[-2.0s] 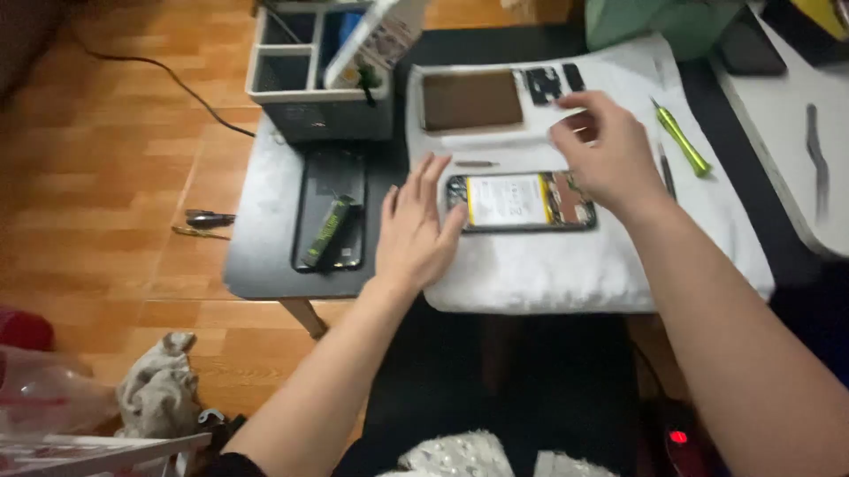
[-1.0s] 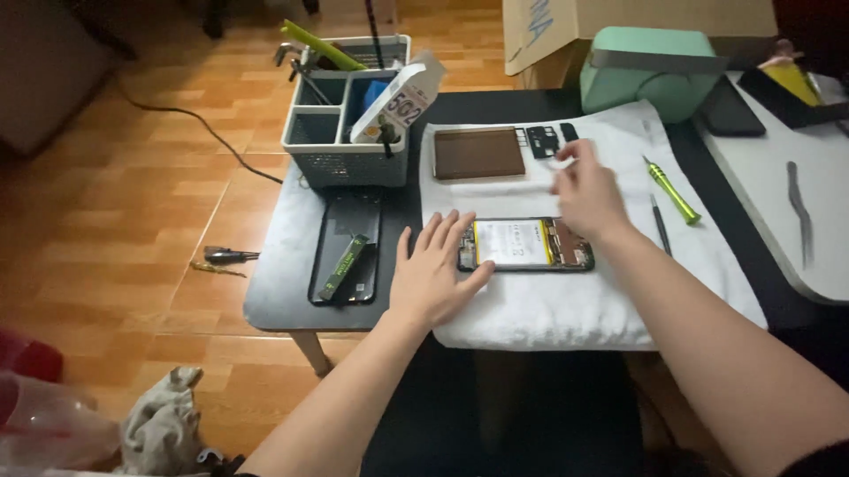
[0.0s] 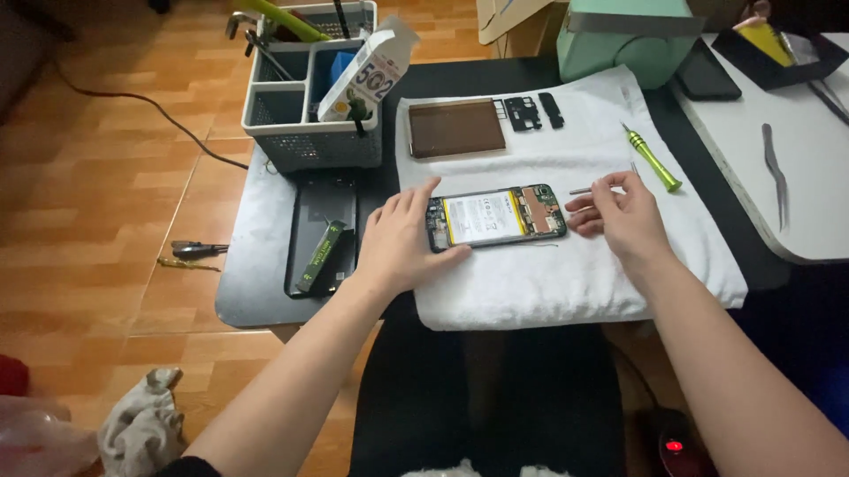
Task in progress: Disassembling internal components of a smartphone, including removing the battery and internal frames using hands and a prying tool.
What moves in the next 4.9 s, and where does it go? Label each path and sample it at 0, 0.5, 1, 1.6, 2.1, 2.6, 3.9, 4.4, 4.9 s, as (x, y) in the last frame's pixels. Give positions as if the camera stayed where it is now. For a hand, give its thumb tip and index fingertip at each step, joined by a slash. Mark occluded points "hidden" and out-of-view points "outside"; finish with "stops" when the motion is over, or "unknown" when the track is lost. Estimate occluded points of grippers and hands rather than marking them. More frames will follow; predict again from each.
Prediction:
small silver prying tool: (590, 189) hidden hidden (574, 209) (569, 213) (572, 211) (571, 207) (571, 214) (581, 213)
left hand: (465, 250)/(435, 177) (494, 227)/(475, 191) (489, 232)/(472, 189) (492, 230)/(473, 193) (491, 230)/(473, 193) (488, 229)/(468, 190) (492, 245)/(465, 173) (490, 241)/(469, 181) (475, 221)/(457, 173)
right hand: (599, 182)/(598, 184) (592, 181)/(600, 182) (638, 46)/(646, 80) (543, 225)/(542, 212) (547, 224)/(548, 207) (551, 223)/(557, 209) (548, 221)/(552, 208) (551, 228)/(553, 217) (562, 220)/(568, 212)

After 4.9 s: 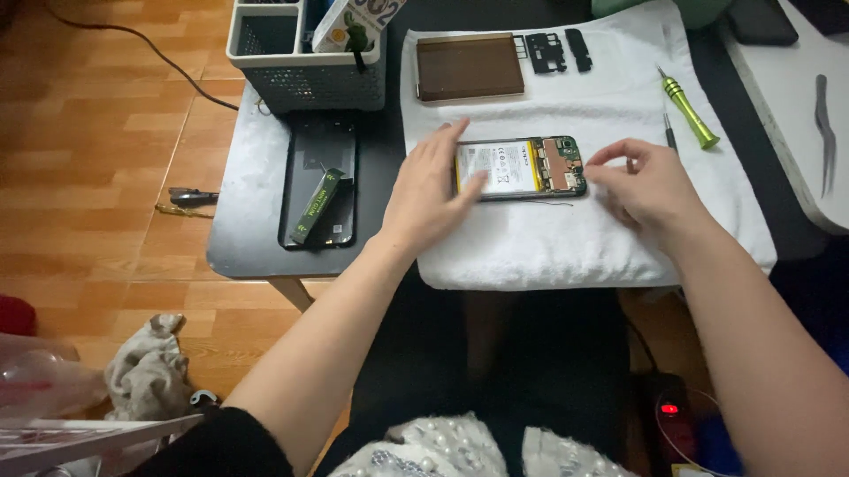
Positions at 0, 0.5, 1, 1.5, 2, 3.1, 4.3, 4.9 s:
small silver prying tool: (604, 167) (592, 199) (594, 199) (604, 187) stops
left hand: (483, 174)/(466, 118) (410, 171)/(436, 141) (418, 173)/(446, 156) (436, 168)/(447, 160) (450, 158)/(446, 153) (451, 156)/(447, 153) (449, 156)/(443, 152) (446, 157)/(441, 151)
right hand: (580, 176)/(587, 167) (572, 220)/(577, 210) (570, 217)/(574, 211) (586, 195)/(583, 196) stops

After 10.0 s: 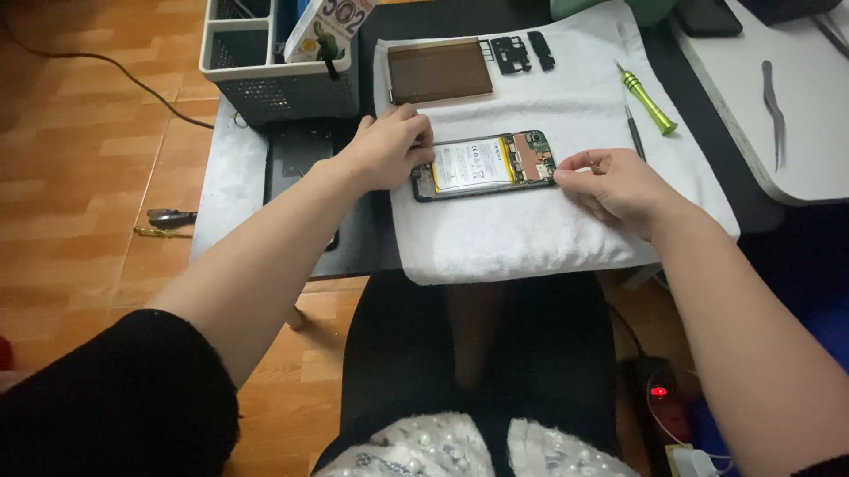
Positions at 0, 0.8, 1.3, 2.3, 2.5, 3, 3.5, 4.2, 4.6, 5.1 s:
left hand: (433, 155)/(425, 150) (427, 159)/(421, 155) (418, 154)/(419, 152) (426, 153)/(424, 146) (409, 143)/(416, 136) (424, 151)/(425, 140) stops
right hand: (555, 182)/(557, 177) (561, 170)/(560, 176) (561, 172)/(559, 177) (563, 172)/(560, 175) (563, 171)/(561, 174) (563, 175)/(561, 175) (563, 173)/(559, 181) (581, 178)/(580, 183) (580, 166)/(584, 173) (577, 162)/(583, 165)

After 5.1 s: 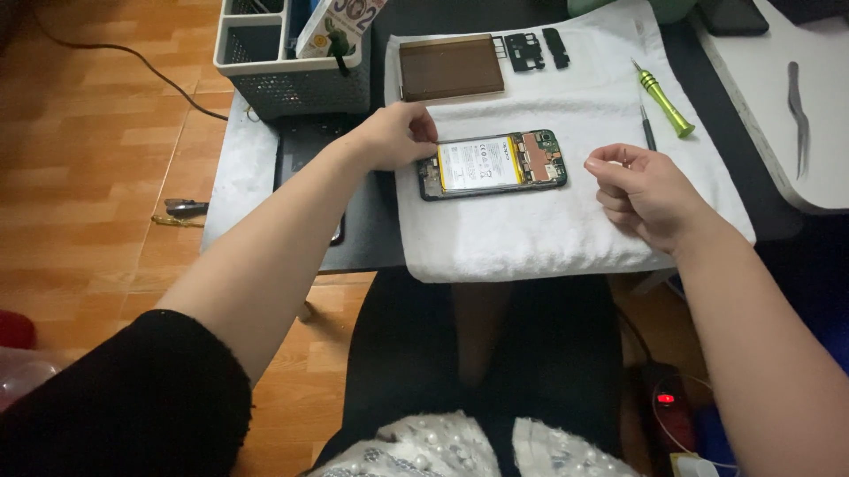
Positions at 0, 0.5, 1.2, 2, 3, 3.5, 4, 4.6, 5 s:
small silver prying tool: (601, 163) hidden hidden hidden hidden (567, 153) (571, 148) stops
left hand: (434, 151)/(435, 142) (433, 150)/(437, 143) (430, 145)/(437, 143) (430, 150)/(435, 144) (438, 153)/(426, 145) (439, 159)/(424, 149) (444, 172)/(434, 157) (424, 172)/(436, 142) (426, 172)/(431, 141)
right hand: (587, 164)/(593, 167) (587, 161)/(594, 168) (583, 162)/(589, 170) (576, 169)/(576, 170) (541, 157)/(569, 133) (564, 161)/(567, 154) (569, 158)/(569, 147) (456, 168)/(456, 159) (445, 168)/(437, 162)

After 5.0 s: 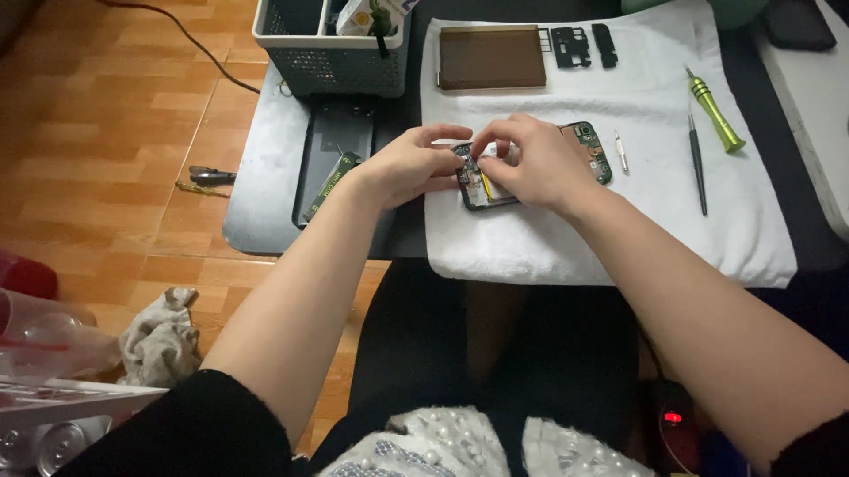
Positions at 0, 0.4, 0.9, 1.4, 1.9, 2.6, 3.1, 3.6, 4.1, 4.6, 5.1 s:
left hand: (462, 165)/(470, 133) (463, 164)/(472, 134) (463, 164)/(472, 135) (478, 157)/(478, 142) (484, 157)/(480, 144) (478, 158)/(480, 143) stops
right hand: (484, 164)/(475, 156) (485, 165)/(476, 159) (486, 170)/(476, 170) (488, 169)/(478, 173) (484, 167)/(478, 175) (491, 168)/(480, 168) (487, 169)/(479, 167) (489, 171)/(478, 167) (489, 173)/(475, 167) (490, 168)/(474, 161) (487, 171)/(475, 168)

